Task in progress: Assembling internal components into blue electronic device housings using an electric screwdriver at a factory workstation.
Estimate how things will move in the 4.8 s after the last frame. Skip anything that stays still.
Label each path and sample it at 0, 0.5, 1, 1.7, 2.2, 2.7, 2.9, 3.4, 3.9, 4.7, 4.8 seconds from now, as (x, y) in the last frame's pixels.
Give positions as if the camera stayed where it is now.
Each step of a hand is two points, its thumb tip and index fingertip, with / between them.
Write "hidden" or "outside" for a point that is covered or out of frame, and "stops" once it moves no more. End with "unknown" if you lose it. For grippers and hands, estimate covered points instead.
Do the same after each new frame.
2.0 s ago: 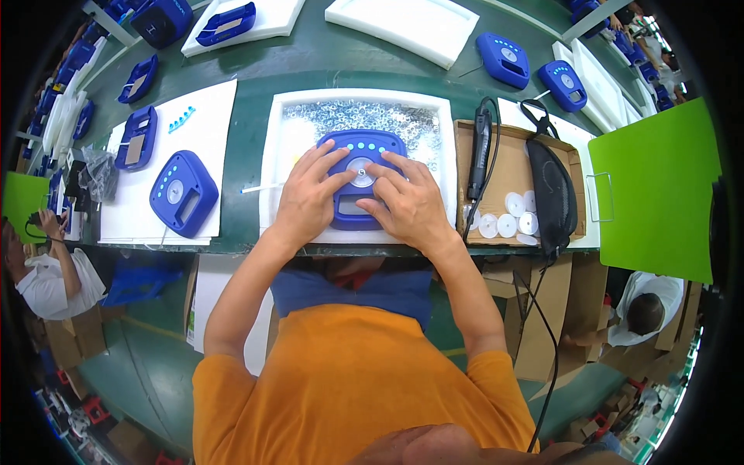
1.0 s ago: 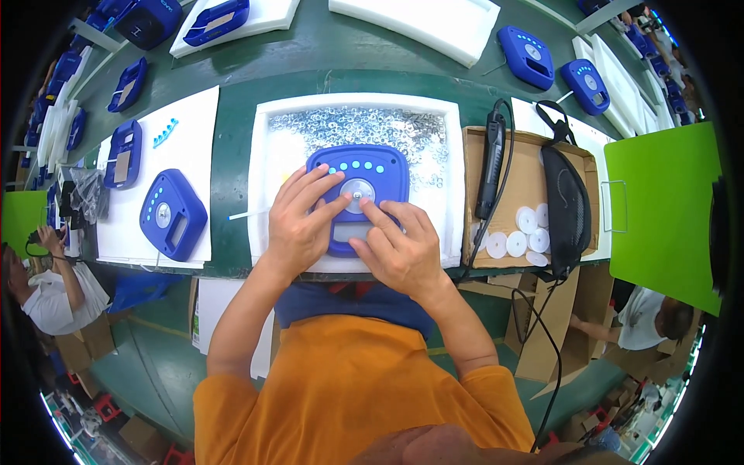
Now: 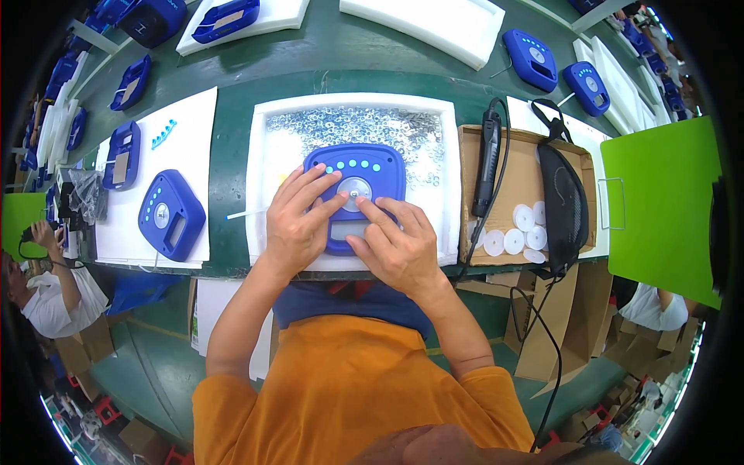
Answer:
black electric screwdriver: (486, 165) (486, 165) (490, 148) (481, 170) (374, 161) (361, 155) (359, 158) (359, 158) (474, 136) (487, 163) (487, 163)
left hand: (320, 203)/(345, 194) (320, 201)/(343, 195) (330, 197)/(348, 195) (336, 196)/(352, 190) (343, 196)/(355, 191) (339, 198)/(356, 190) (338, 198)/(355, 190) (338, 198)/(352, 192) (333, 195)/(351, 189) (342, 242)/(336, 230) (341, 243)/(334, 229)
right hand: (351, 237)/(373, 233) (367, 224)/(381, 217) (476, 163)/(500, 151) (465, 139)/(477, 126) (336, 143)/(363, 130) (317, 148)/(345, 149) (318, 149)/(346, 150) (314, 157)/(340, 143) (466, 94)/(463, 85) (434, 150)/(451, 140) (423, 157)/(436, 147)

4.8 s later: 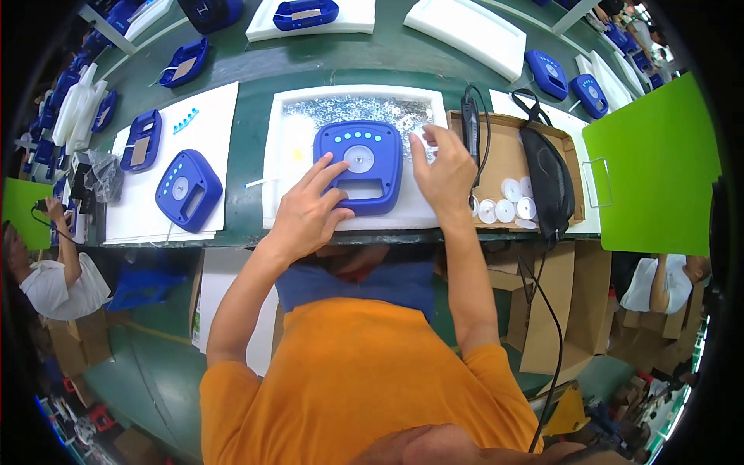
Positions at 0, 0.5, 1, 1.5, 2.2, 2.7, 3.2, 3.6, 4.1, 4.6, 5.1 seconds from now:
blue plastic device housing: (358, 165) (396, 83) (441, 28) stops
blue plastic device housing: (306, 14) (306, 14) (317, 11) (327, 11) (331, 195) (359, 166) stops
white plastic disc: (511, 189) (511, 189) (511, 189) (511, 189) (511, 189) (511, 189) (511, 189) (511, 189) (508, 188) (393, 157) (358, 162)
left hand: (348, 212)/(342, 200) (372, 127)/(363, 113) (323, 28)/(320, 8) (307, 17)/(304, 18) (291, 152)/(302, 163) (293, 158)/(294, 155) (304, 125)/(304, 122) (302, 116)/(299, 115) (301, 116)/(297, 115) (341, 158)/(338, 154) (343, 161)/(342, 155)
right hand: (418, 137)/(429, 130) (414, 150)/(418, 150) (401, 157)/(404, 155) (400, 155)/(402, 154) (378, 194)/(387, 163) (396, 159)/(401, 158) (424, 155)/(427, 160) (516, 155)/(516, 156) (506, 189)/(515, 189) (401, 168)/(403, 160) (369, 180)/(368, 172)

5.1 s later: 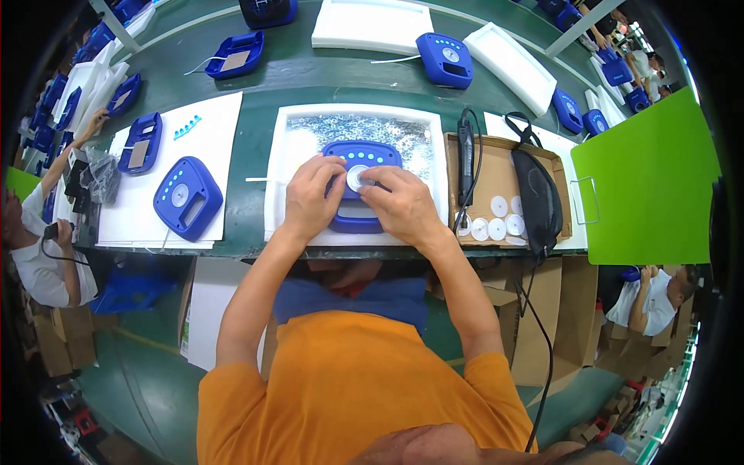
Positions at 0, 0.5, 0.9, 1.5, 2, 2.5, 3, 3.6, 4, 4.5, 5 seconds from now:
right hand: (368, 196)/(367, 188) (425, 151)/(426, 145) (416, 151)/(417, 145) (415, 156)/(415, 153) (418, 157)/(416, 153) (419, 161)/(417, 158) (416, 159)/(419, 157) (372, 172)/(379, 173) (370, 184)/(373, 182) (390, 190)/(393, 186) (381, 202)/(382, 194)

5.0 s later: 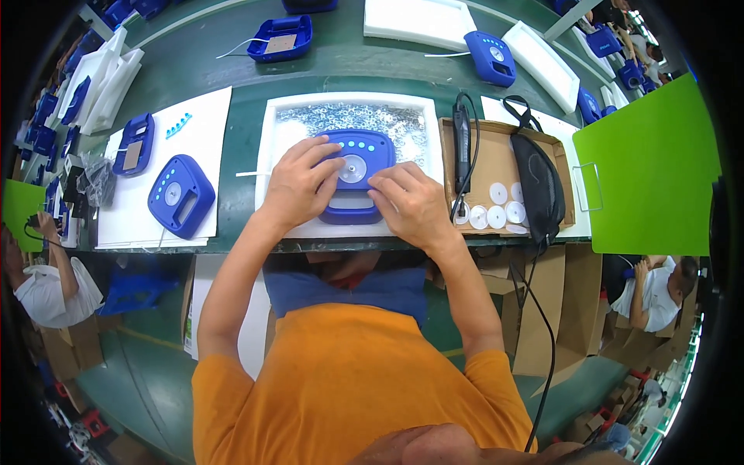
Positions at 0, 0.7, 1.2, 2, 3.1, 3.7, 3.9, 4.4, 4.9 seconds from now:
black electric screwdriver: (462, 148) (462, 148) (462, 148) (462, 148) (442, 136) (361, 123) (358, 116) stops
left hand: (333, 177)/(339, 165) (340, 190)/(343, 173) (337, 192)/(343, 174) (336, 190)/(343, 175) (345, 186)/(348, 172) stops
right hand: (374, 193)/(375, 184) (352, 215)/(358, 188) (349, 217)/(356, 191) (410, 165)/(423, 151) (423, 114)/(433, 108) (334, 118)/(356, 111) (324, 121)/(343, 112) (328, 116)/(348, 113) (322, 118)/(343, 112)

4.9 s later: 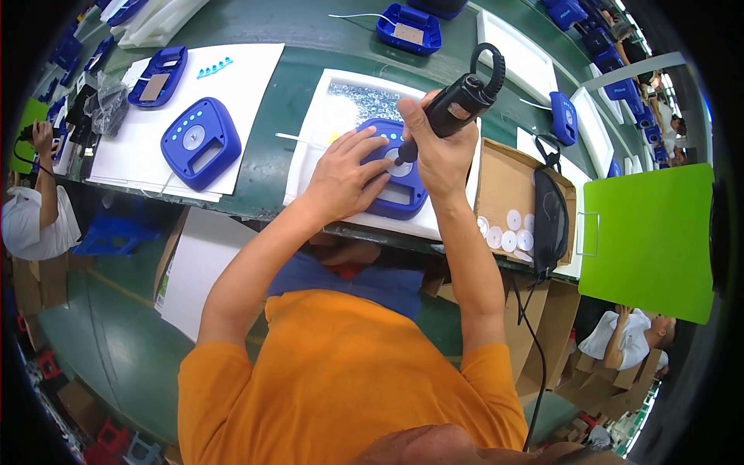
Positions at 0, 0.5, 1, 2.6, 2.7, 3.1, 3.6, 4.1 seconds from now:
black electric screwdriver: (445, 116) (519, 140) (491, 168) (501, 168) stops
blue plastic device housing: (408, 29) (408, 29) (408, 29) (437, 43) (436, 42) (431, 129) (407, 154) (399, 168)
left hand: (384, 176)/(390, 163) (380, 175)/(386, 162) (381, 182)/(385, 169) (420, 41)/(420, 34) (417, 38)/(415, 34) (365, 67)/(375, 81) (340, 100)/(344, 103) (331, 109)/(331, 102)
right hand: (397, 104)/(416, 105) (522, 130)/(522, 110) (488, 152)/(502, 153) (435, 160)/(440, 160) (437, 159)/(442, 160) (450, 141)/(462, 118) (437, 157)/(433, 156) (426, 168)/(432, 183)

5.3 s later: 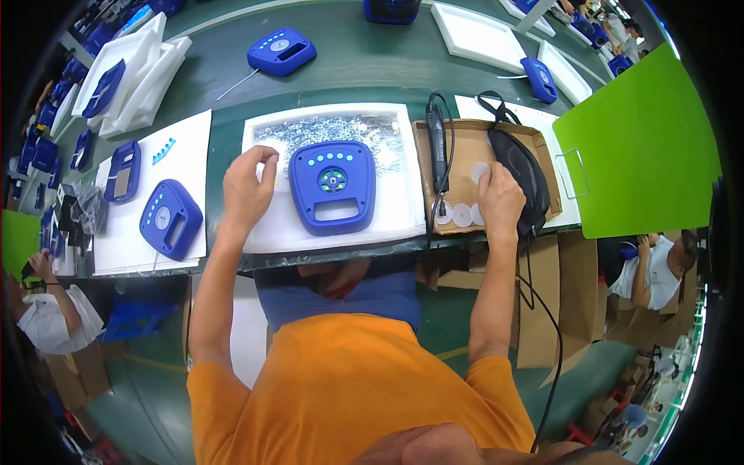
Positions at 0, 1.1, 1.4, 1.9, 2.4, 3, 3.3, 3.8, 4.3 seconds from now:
white plastic disc: (480, 173) (332, 180) stops
left hand: (274, 159)/(274, 156) (300, 180)/(299, 176) (300, 180)/(300, 176) (300, 181)/(300, 176) (300, 180)/(300, 175) (321, 175)/(322, 169) (327, 183)/(332, 176) (327, 201)/(324, 187) (329, 202)/(327, 175)
right hand: (481, 172)/(484, 173) (393, 146)/(394, 143) (385, 152)/(385, 146) (385, 148)/(392, 145) (346, 174)/(352, 170) (350, 182)/(345, 178) (359, 180)/(356, 175) (349, 197)/(345, 183) (329, 233)/(335, 197)

